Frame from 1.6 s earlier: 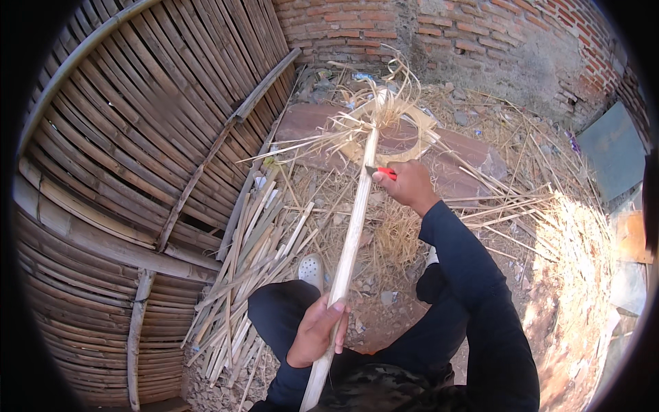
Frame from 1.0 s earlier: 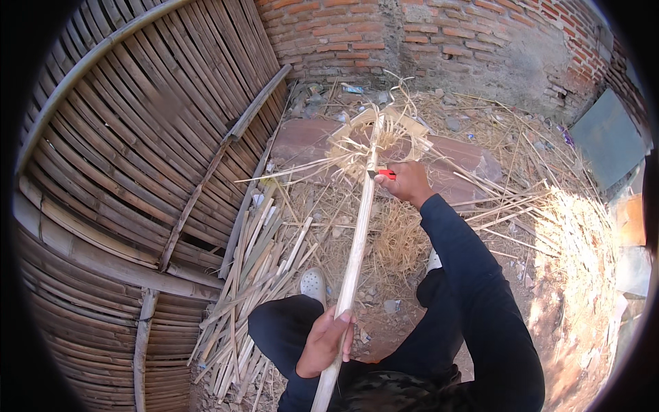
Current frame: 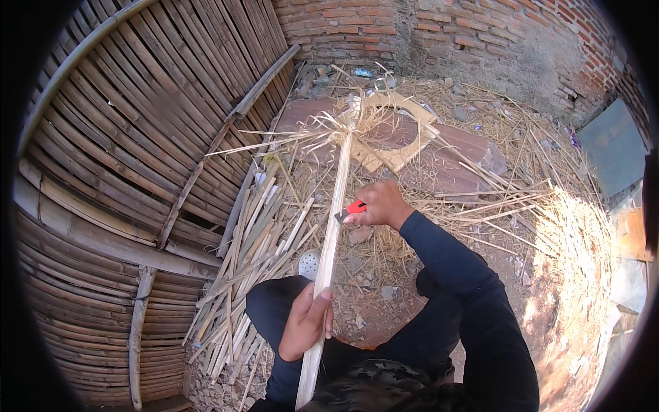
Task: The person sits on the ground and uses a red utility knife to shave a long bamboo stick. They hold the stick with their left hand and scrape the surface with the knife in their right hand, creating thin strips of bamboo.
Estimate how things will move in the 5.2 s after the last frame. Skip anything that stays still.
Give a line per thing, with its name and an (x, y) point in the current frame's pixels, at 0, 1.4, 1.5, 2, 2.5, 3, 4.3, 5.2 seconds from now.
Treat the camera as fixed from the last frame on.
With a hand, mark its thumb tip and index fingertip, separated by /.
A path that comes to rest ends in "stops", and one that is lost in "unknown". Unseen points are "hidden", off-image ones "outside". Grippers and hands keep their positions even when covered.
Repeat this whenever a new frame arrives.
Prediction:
long bamboo stick with curled shavings: (332, 239) (345, 233) (355, 237) (341, 241) (365, 236) (357, 236) (351, 206) (340, 226)
red utility knife: (357, 207) (379, 160) (390, 160) (363, 216) (400, 156) (383, 178) (364, 213) (359, 223)
left hand: (326, 291)/(334, 299) (329, 300)/(343, 309) (337, 303)/(348, 312) (333, 296)/(340, 305) (347, 307)/(354, 314) (352, 291)/(356, 290) (350, 235)/(346, 221) (346, 245)/(341, 228)
right hand: (343, 223)/(366, 206) (365, 174)/(385, 175) (374, 162)/(394, 168) (350, 227)/(369, 213) (387, 156)/(403, 164) (363, 182)/(368, 196) (355, 220)/(377, 211) (352, 217)/(374, 217)

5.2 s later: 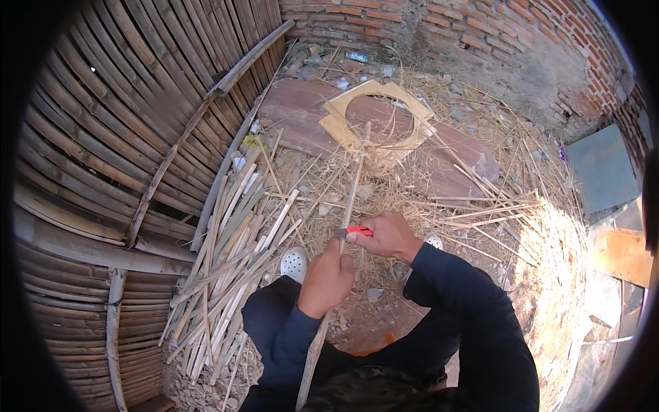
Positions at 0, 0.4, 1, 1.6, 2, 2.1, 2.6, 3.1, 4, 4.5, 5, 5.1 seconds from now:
long bamboo stick with curled shavings: (342, 237) (344, 240) (354, 239) (345, 241) (341, 234) (341, 234) (338, 237) (349, 240) (349, 235) (366, 240) (350, 239) (340, 239)
red utility knife: (359, 231) (363, 224) (379, 190) (377, 187) (370, 194) (372, 183) (359, 223) (379, 171) (372, 209) (403, 155) (380, 186) (357, 215)
left hand: (349, 260)/(342, 238) (348, 261)/(341, 237) (357, 270)/(353, 244) (346, 266)/(345, 239) (343, 268)/(337, 240) (347, 270)/(339, 243) (343, 259)/(352, 237) (356, 265)/(361, 242) (346, 258)/(363, 240) (361, 269)/(377, 248) (350, 269)/(358, 247) (346, 268)/(353, 244)
right hand: (354, 226)/(375, 224) (355, 220)/(375, 219) (375, 183)/(393, 190) (361, 197)/(381, 202) (359, 198)/(378, 200) (368, 179)/(388, 188) (348, 225)/(373, 223) (370, 174)/(389, 178) (360, 210)/(380, 207) (391, 157)/(408, 169) (361, 202)/(382, 199) (350, 221)/(372, 212)

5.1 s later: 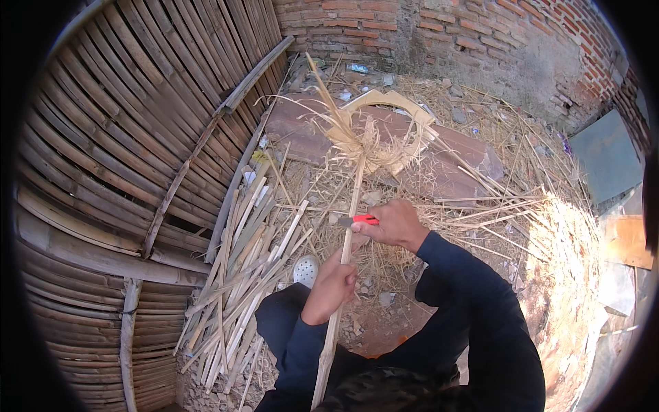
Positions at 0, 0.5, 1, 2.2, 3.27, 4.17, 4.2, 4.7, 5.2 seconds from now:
long bamboo stick with curled shavings: (348, 241) (369, 242) (357, 244) (370, 253) (369, 261) (331, 228) (328, 217) outside (249, 75)
red utility knife: (364, 219) (399, 169) (381, 205) (397, 196) (394, 188) (393, 196) (395, 197) (402, 183) (402, 192)
left hand: (355, 268)/(361, 246) (370, 277)/(376, 255) (356, 262)/(369, 248) (366, 272)/(379, 265) (364, 290)/(381, 279) (331, 242)/(349, 238) (328, 232)/(346, 229) outside (247, 81)/(294, 93)
right hand: (358, 224)/(379, 216) (389, 169)/(408, 176) (368, 213)/(387, 204) (381, 210)/(399, 212) (383, 193)/(399, 190) (399, 176)/(407, 213) (403, 179)/(408, 215) (398, 183)/(408, 206) (389, 197)/(402, 211)

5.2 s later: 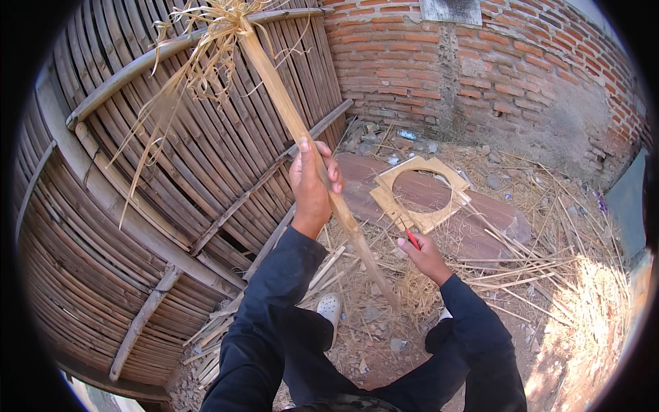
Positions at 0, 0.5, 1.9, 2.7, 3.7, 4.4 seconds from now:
long bamboo stick with curled shavings: (302, 139) (296, 183) (374, 94) (395, 240) (374, 252) (387, 268)
red utility knife: (412, 238) (403, 248) (440, 224) (410, 247) (405, 239) (434, 213)
left hand: (300, 142)/(327, 153) (293, 191)/(323, 205) (381, 94)/(370, 132) (389, 253)/(396, 259) (377, 261)/(382, 263) (388, 281)/(391, 283)
right hand: (399, 240)/(411, 254) (387, 253)/(401, 259) (437, 224)/(434, 236) (395, 250)/(412, 253) (389, 247)/(410, 243) (423, 212)/(439, 220)

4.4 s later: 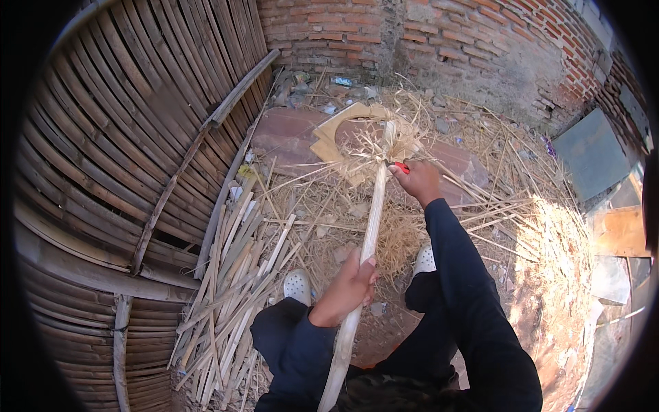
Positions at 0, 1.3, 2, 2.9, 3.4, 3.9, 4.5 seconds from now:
long bamboo stick with curled shavings: (369, 245) (379, 250) (349, 246) (365, 254) (339, 252) (342, 256) (358, 259)
red utility knife: (401, 167) (413, 171) (373, 232) (398, 174) (365, 236) (366, 227) (389, 181)
left hand: (375, 261)/(378, 262) (385, 266)/(387, 258) (361, 262)/(361, 251) (375, 275)/(375, 269) (353, 267)/(353, 265) (355, 270)/(353, 264) (367, 277)/(367, 268)
right hand: (389, 168)/(405, 174) (392, 185)/(411, 189) (359, 248)/(381, 234) (383, 180)/(401, 183) (352, 244)/(373, 235) (352, 240)/(377, 228) (373, 184)/(391, 190)

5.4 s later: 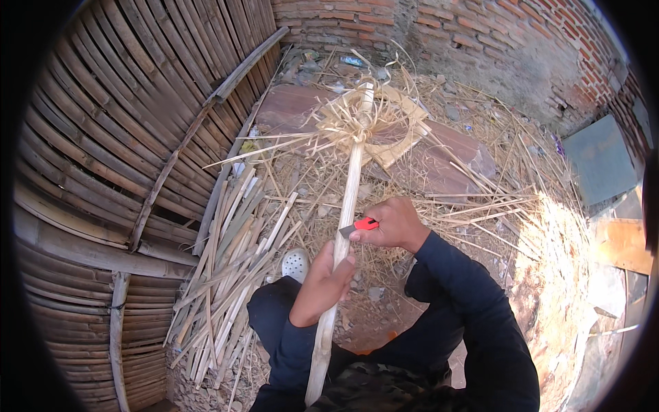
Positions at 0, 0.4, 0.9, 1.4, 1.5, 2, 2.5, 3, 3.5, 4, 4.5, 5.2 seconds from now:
long bamboo stick with curled shavings: (343, 239) (343, 237) (363, 245) (340, 239) (341, 240) (358, 243) (354, 243) (380, 246) (337, 242) (347, 217) (355, 208) (348, 218)
red utility knife: (366, 224) (362, 217) (400, 159) (368, 237) (368, 236) (392, 182) (374, 230) (417, 166) (395, 190) (376, 202) (377, 197) (365, 208)
left hand: (353, 258)/(354, 251) (353, 260)/(352, 256) (370, 267)/(369, 261) (354, 259)/(357, 250) (354, 260)/(359, 247) (367, 267)/(370, 261) (359, 264)/(362, 260) (383, 279)/(382, 277) (353, 260)/(350, 257) (360, 232)/(365, 221) (362, 228)/(366, 208) (352, 242)/(349, 211)
right hand: (351, 235)/(373, 224) (350, 221)/(367, 210) (383, 161)/(402, 166) (354, 251)/(372, 236) (354, 255)/(373, 237) (378, 191)/(401, 189) (359, 243)/(385, 227) (402, 165)/(419, 168) (383, 189)/(393, 200) (368, 214)/(378, 203) (367, 205)/(382, 200) (354, 213)/(373, 207)

